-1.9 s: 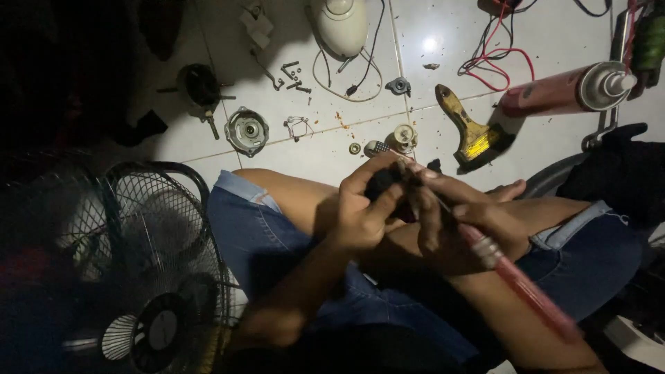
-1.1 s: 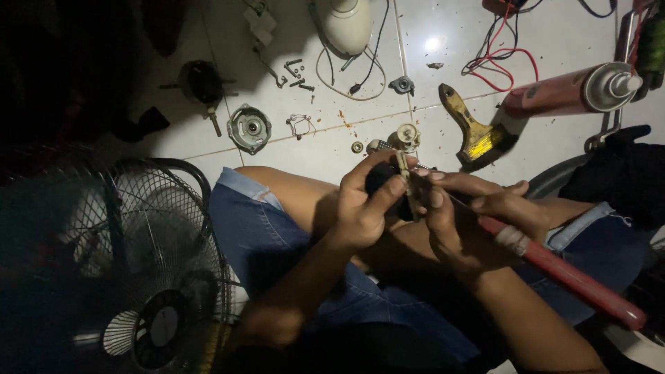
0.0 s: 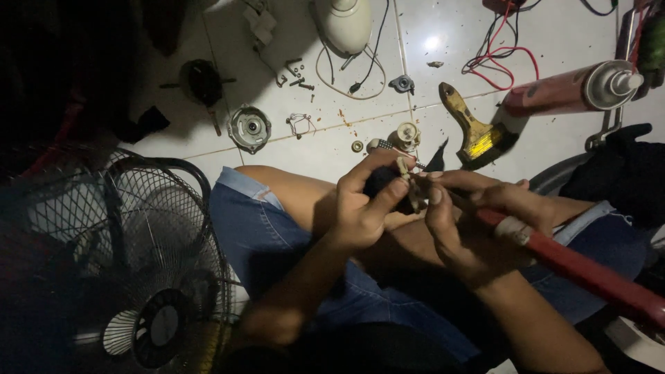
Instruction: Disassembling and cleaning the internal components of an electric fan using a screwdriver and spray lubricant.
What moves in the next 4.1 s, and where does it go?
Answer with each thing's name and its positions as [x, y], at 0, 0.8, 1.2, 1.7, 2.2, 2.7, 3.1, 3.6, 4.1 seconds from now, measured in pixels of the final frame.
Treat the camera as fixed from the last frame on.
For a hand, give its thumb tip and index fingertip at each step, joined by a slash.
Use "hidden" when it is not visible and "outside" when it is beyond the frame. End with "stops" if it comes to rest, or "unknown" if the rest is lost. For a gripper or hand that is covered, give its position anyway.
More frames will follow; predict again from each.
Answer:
red-handled knife: [517, 232] [538, 186] [536, 200] [527, 224] [496, 254] [498, 253] [500, 232] [526, 188] [518, 213]
right hand: [442, 194]/[487, 192] [447, 170]/[496, 161] [448, 173]/[508, 169] [444, 187]/[467, 186] [431, 197]/[461, 218] [441, 194]/[479, 210] [435, 182]/[479, 195] [442, 162]/[491, 156] [439, 176]/[493, 179]

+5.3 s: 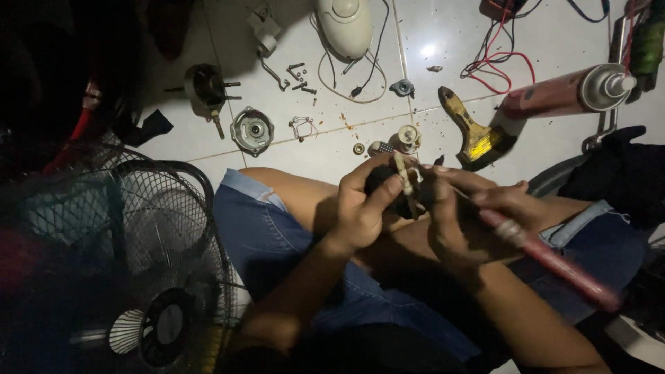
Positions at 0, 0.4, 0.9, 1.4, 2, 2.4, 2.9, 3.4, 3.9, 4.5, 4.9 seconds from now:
red-handled knife: [509, 231] [514, 225] [512, 226] [512, 231] [501, 235] [457, 264] [478, 256] [482, 261] [539, 268] [513, 309] [512, 316]
small cream and black fan part: [399, 187] [398, 186] [398, 186] [396, 187] [394, 187] [391, 188] [397, 189] [397, 187] [400, 195] [401, 219] [405, 219]
left hand: [405, 179]/[410, 165] [397, 183]/[411, 161] [395, 182]/[411, 161] [400, 177]/[410, 159] [402, 178]/[413, 161] [393, 180]/[404, 166] [400, 178]/[410, 165] [403, 176]/[405, 157] [396, 195]/[394, 157] [402, 213]/[413, 192] [408, 216]/[419, 197]
right hand: [445, 184]/[489, 196] [442, 183]/[489, 187] [438, 185]/[486, 186] [445, 192]/[467, 194] [428, 193]/[455, 200] [405, 212]/[431, 224] [452, 231]/[443, 229] [451, 223]/[429, 208] [453, 207]/[504, 216] [438, 232]/[473, 254] [442, 243]/[482, 257]

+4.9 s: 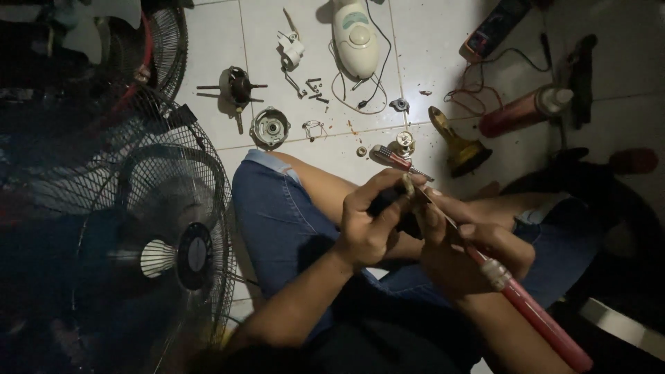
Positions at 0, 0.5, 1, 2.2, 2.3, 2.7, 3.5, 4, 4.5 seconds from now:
red-handled knife: [496, 274] [512, 242] [498, 250] [488, 256] [485, 256] [470, 268] [499, 253] [487, 258] [475, 261]
small cream and black fan part: [404, 202] [397, 197] [396, 201] [396, 199] [394, 199] [392, 199] [394, 204] stops
left hand: [407, 198]/[416, 183] [395, 188]/[405, 169] [399, 191]/[410, 174] [401, 192]/[410, 173] [402, 192]/[410, 173] [404, 194]/[410, 180] [402, 200]/[412, 185] [397, 194]/[411, 179] [399, 196]/[411, 185]
right hand: [435, 218]/[468, 227] [452, 197]/[486, 206] [435, 203]/[469, 207] [424, 206]/[462, 211] [416, 209]/[444, 213] [412, 210]/[435, 233] [440, 202]/[480, 213] [425, 206]/[464, 213] [412, 207]/[441, 225]

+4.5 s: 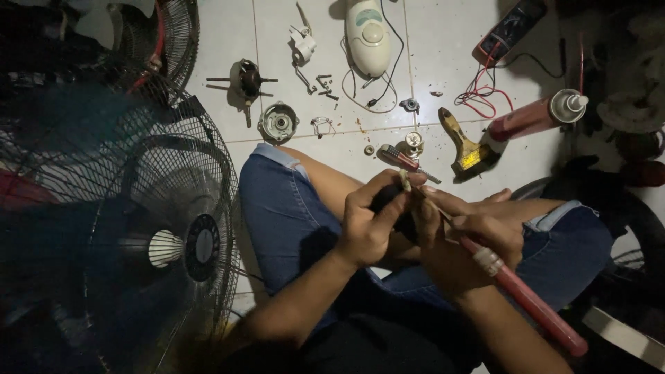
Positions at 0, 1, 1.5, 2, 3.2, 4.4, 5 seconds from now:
red-handled knife: [488, 261] [500, 254] [491, 261] [525, 253] [518, 255] [513, 258] [501, 281]
left hand: [411, 194]/[424, 183] [403, 193]/[420, 184] [406, 197]/[422, 188] [407, 204]/[427, 183] [406, 199]/[422, 178] [408, 207]/[422, 184] [409, 208]/[424, 186]
right hand: [424, 206]/[454, 223] [436, 205]/[479, 211] [435, 205]/[457, 211] [458, 203]/[502, 213] [448, 206]/[492, 211] [443, 211]/[477, 221] [436, 221]/[470, 235]

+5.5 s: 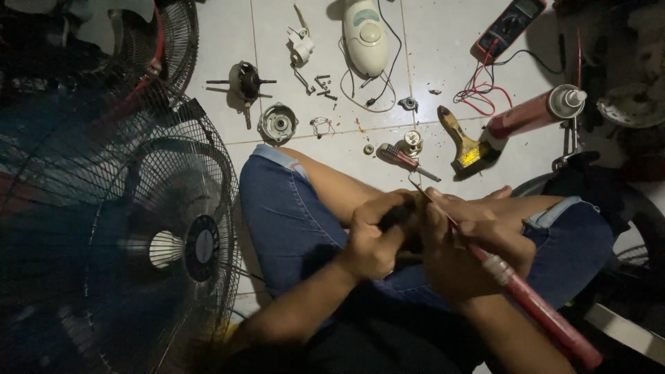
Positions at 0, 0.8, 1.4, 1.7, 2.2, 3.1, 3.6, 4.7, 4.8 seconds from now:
red-handled knife: [499, 270] [523, 256] [527, 259] [542, 209] [530, 255] [549, 232] [548, 225] [553, 265] [550, 267]
left hand: [404, 229]/[425, 205] [402, 207]/[417, 180] [405, 210]/[417, 183] [402, 211]/[419, 187] [400, 211]/[418, 189] [407, 220]/[424, 198] [406, 222]/[423, 200] [408, 228]/[422, 204] [408, 229]/[423, 205]
right hand: [438, 206]/[455, 219] [452, 207]/[495, 210] [451, 210]/[497, 214] [463, 198]/[508, 192] [453, 211]/[502, 215] [465, 210]/[516, 206] [461, 212]/[516, 204] [466, 224]/[524, 223] [464, 224]/[513, 233]

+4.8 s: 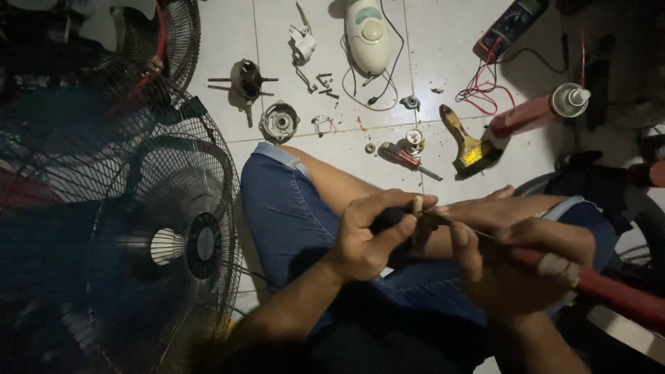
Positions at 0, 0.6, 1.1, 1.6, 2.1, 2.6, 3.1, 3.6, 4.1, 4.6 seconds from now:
red-handled knife: [556, 267] [563, 208] [573, 236] [576, 254] [568, 260] [564, 201] [573, 219] [563, 245] [549, 184] [575, 229]
right hand: [469, 223]/[519, 232] [468, 217]/[524, 190] [476, 218]/[537, 210] [484, 222]/[570, 222] [475, 222]/[561, 232] [472, 216]/[517, 190] [477, 218]/[535, 203] [465, 220]/[522, 205] [464, 214]/[502, 186] [479, 214]/[537, 204]

